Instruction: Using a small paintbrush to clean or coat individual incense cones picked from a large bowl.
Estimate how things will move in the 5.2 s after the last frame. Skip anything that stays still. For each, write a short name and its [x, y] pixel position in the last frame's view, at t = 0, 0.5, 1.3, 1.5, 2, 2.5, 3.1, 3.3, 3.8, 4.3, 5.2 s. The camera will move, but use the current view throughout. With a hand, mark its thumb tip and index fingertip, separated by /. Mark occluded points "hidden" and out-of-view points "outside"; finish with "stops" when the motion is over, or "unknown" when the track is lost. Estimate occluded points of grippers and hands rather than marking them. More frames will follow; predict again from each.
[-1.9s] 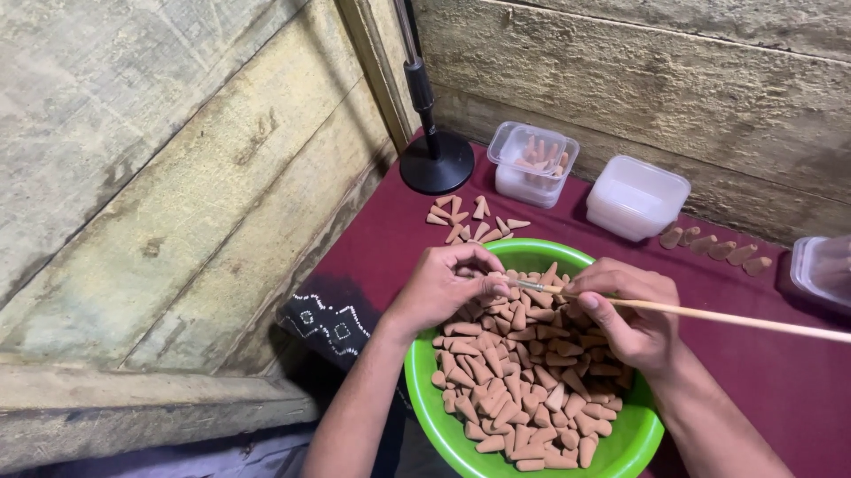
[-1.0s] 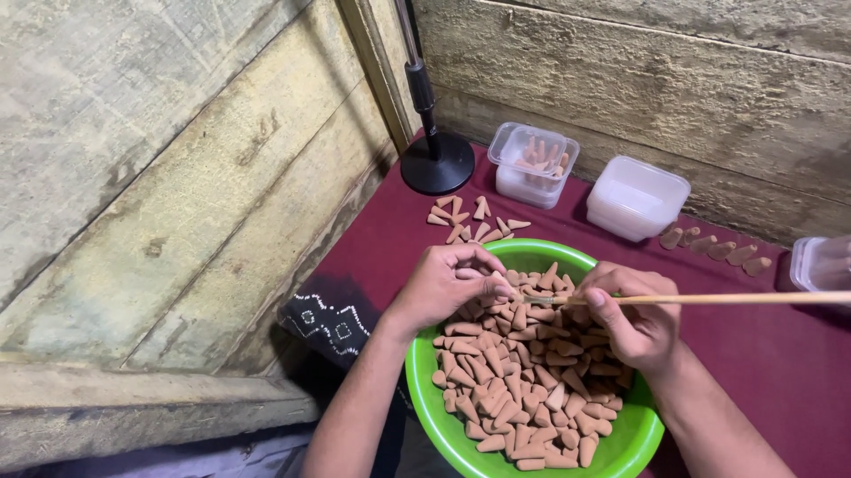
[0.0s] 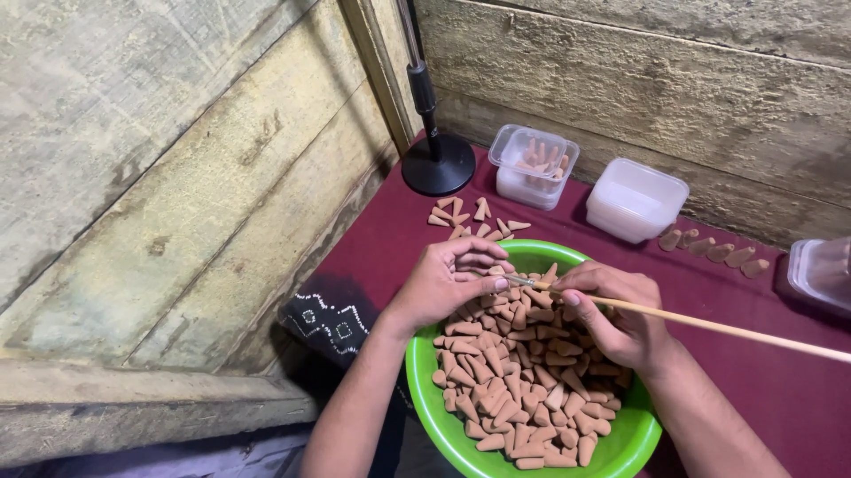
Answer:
small long-handled wooden paintbrush: [673, 316] [666, 319] [673, 304] [685, 303] [656, 326] [654, 325] [677, 311] [679, 310] [679, 316] [673, 311] [661, 314]
left hand: [510, 287]/[509, 251] [504, 278]/[499, 251] [495, 263]/[496, 236] [493, 264]/[496, 228] [494, 270]/[501, 237] [496, 273]/[498, 234] [498, 272]/[507, 259] [501, 274]/[507, 265] [501, 274]/[506, 263] [500, 275]/[505, 258] [491, 270]/[496, 216]
right hand: [564, 288]/[553, 291] [560, 281]/[551, 281] [573, 280]/[566, 288] [594, 290]/[604, 328] [568, 292]/[564, 282] [573, 296]/[566, 289] [616, 295]/[593, 317] [606, 298]/[596, 330] [609, 294]/[592, 320] [621, 287]/[595, 303] [588, 288]/[573, 283]

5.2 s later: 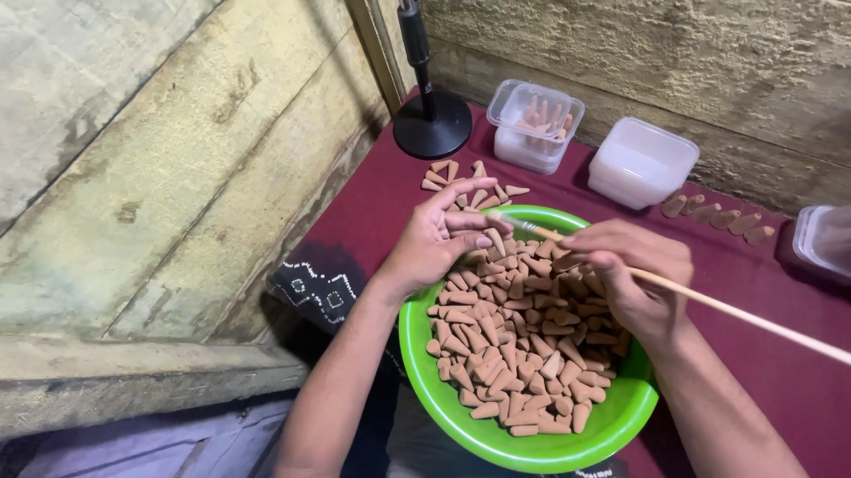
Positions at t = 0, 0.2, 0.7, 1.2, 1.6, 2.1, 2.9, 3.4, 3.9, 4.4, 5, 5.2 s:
small long-handled wooden paintbrush: [668, 284] [677, 282] [695, 299] [689, 302] [689, 293] [693, 289] [693, 282] [703, 296] [685, 303] [670, 304] [650, 325] [647, 308]
tan incense cone: [496, 242] [497, 240] [498, 240] [496, 232] [484, 202] hidden hidden hidden hidden hidden hidden hidden
tan incense cone: hidden hidden hidden hidden hidden hidden hidden [510, 269] [506, 237] stops
left hand: [489, 237]/[495, 180] [490, 241]/[495, 182] [496, 238]/[501, 232] [490, 232]/[496, 223] [487, 217]/[487, 188] [508, 252]/[501, 237] [516, 341]/[510, 333] [514, 248]/[521, 255] [500, 235]/[517, 217] [508, 249]/[510, 214] [510, 248]/[515, 222] [511, 251]/[515, 222]
right hand: [592, 257]/[575, 251] [621, 244]/[592, 244] [642, 266]/[605, 293] [623, 253]/[602, 291] [633, 242]/[594, 254] [644, 228]/[603, 261] [657, 226]/[611, 255] [676, 244]/[618, 267] [604, 244]/[578, 268] [575, 248]/[576, 275] [547, 268]/[552, 268] [546, 255]/[549, 253]

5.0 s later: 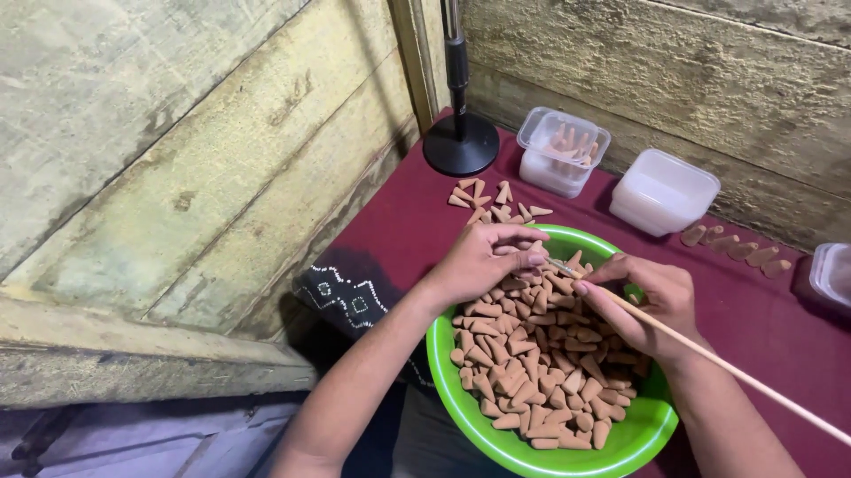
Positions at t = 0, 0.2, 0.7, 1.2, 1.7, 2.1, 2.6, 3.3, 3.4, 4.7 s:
small long-handled wooden paintbrush: [678, 337] [674, 321] [675, 313] [671, 324] [672, 317] [669, 324] [679, 327] [683, 333] stops
right hand: [578, 278]/[583, 279] [577, 267]/[580, 265] [582, 266]/[591, 266] [581, 275]/[588, 272] [576, 261]/[580, 263] [596, 254]/[593, 273] [584, 263]/[590, 284] [574, 270]/[579, 286] [588, 257]/[591, 272] [586, 258]/[594, 269]

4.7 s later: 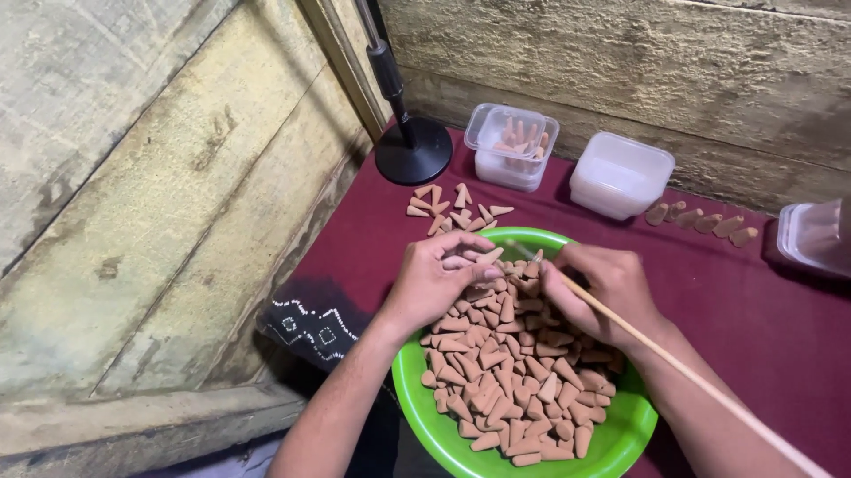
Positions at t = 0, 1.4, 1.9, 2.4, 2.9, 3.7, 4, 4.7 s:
small long-handled wooden paintbrush: [645, 340] [610, 346] [628, 363] [628, 349] [622, 338] [641, 317] [643, 309] [642, 317]
left hand: [503, 278]/[495, 245] [482, 241]/[502, 259] [484, 246]/[500, 258] [483, 249]/[501, 259] [480, 249]/[500, 253] [484, 249]/[502, 251] stops
right hand: [541, 267]/[552, 278] [538, 289]/[544, 297] [531, 307]/[547, 319] [530, 307]/[547, 322] [531, 292]/[538, 303] [549, 266]/[554, 293] [548, 262]/[568, 304] [544, 263]/[569, 301]

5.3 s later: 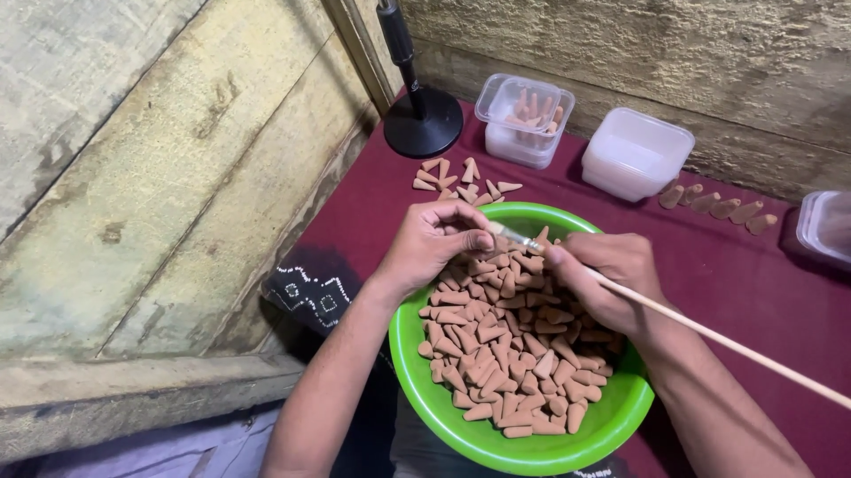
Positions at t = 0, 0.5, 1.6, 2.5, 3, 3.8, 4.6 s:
small long-handled wooden paintbrush: [646, 301] [651, 310] [659, 307] [660, 307] [654, 323] stops
left hand: [496, 238]/[490, 227] [499, 243]/[492, 228] [489, 227]/[505, 217] [492, 226]/[501, 215] stops

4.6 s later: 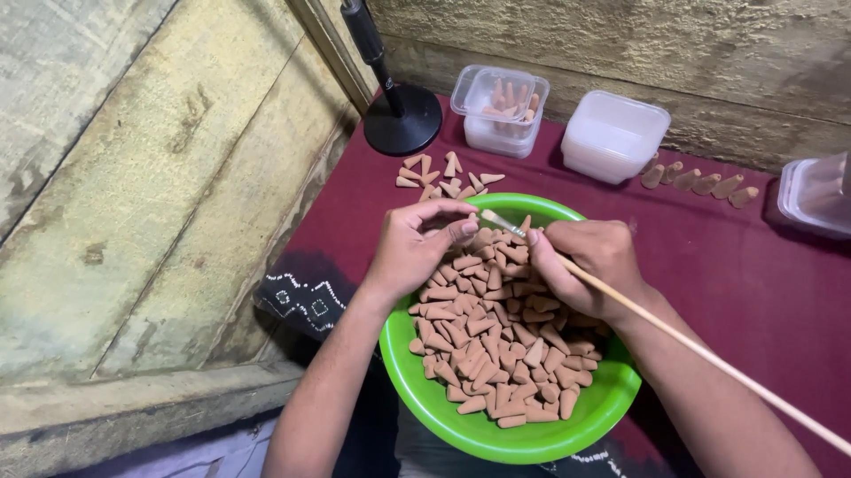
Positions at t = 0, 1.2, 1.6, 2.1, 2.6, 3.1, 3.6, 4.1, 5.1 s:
small long-handled wooden paintbrush: [630, 305] [663, 294] [680, 304] [675, 295] [653, 303] [607, 299] [587, 273] [613, 280] [640, 271]
tan incense cone: hidden hidden hidden hidden [477, 282] [472, 212] [476, 213] [476, 207] [474, 187]
left hand: [478, 226]/[475, 206] [504, 265]/[512, 253] [525, 344]/[524, 325] [527, 358]/[523, 349] [470, 290]/[481, 275] [477, 212]/[479, 206] [481, 223]/[482, 214] [473, 212]/[484, 205] [476, 206]/[482, 188]
right hand: [530, 234]/[557, 273] [590, 209]/[589, 194] [588, 209]/[585, 196] [575, 205]/[574, 194] [545, 224]/[547, 214] [526, 226]/[526, 215] [538, 229]/[518, 197] [547, 232]/[522, 197] [531, 218]/[507, 194]

